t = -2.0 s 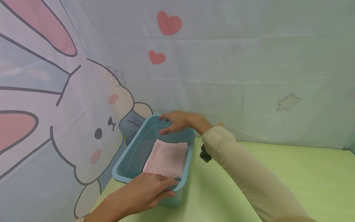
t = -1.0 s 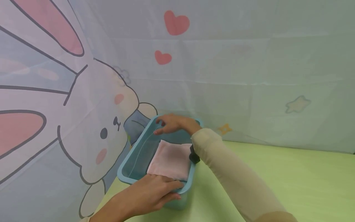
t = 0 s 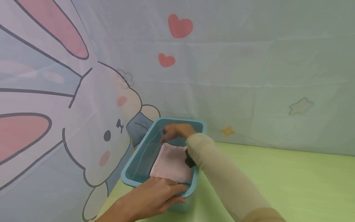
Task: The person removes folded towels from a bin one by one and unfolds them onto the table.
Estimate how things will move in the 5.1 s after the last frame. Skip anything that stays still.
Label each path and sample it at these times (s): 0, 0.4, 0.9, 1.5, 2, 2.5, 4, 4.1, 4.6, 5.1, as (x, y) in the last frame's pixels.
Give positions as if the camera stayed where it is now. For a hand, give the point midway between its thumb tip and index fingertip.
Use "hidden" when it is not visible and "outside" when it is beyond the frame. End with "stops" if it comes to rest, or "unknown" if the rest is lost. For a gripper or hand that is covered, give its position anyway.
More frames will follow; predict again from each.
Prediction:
pink towel: (174, 163) (174, 163) (174, 163) (174, 163) (173, 165) (173, 167) (172, 173) stops
left hand: (183, 194) (183, 195) (181, 195) (180, 195) (181, 199) (183, 202) stops
right hand: (162, 135) (167, 140) (170, 144) (171, 146) (170, 147) (173, 149) (177, 157) (177, 157) (174, 158) (172, 158)

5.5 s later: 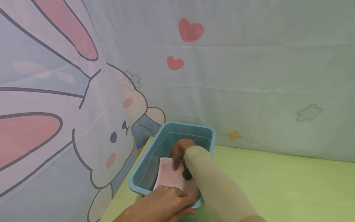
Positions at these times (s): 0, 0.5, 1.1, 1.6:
pink towel: (174, 178) (174, 172) (176, 164) (177, 153)
left hand: (189, 206) (189, 206) (189, 202) (192, 195)
right hand: (173, 162) (171, 155) (169, 146) (172, 139)

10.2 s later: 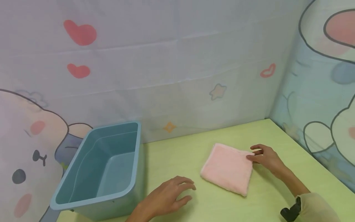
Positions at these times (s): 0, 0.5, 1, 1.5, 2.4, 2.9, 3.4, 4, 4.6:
pink towel: (228, 168) (227, 169) (223, 179) (220, 191) (222, 189) (224, 188) (225, 187) (226, 186) (223, 182)
left hand: (190, 188) (191, 182) (188, 176) (199, 188) (209, 207) (211, 213) (212, 216) stops
right hand: (243, 151) (238, 155) (231, 190) (231, 176) (228, 169) (226, 167) (223, 164) (218, 161) (213, 158)

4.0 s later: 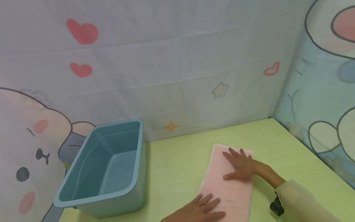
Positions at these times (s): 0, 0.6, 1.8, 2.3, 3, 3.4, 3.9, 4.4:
pink towel: (228, 186) (226, 182) (216, 176) (211, 174) (205, 172) stops
left hand: (216, 216) (216, 216) (213, 206) (211, 204) (205, 203) stops
right hand: (220, 161) (216, 158) (202, 152) (196, 151) (190, 150) unknown

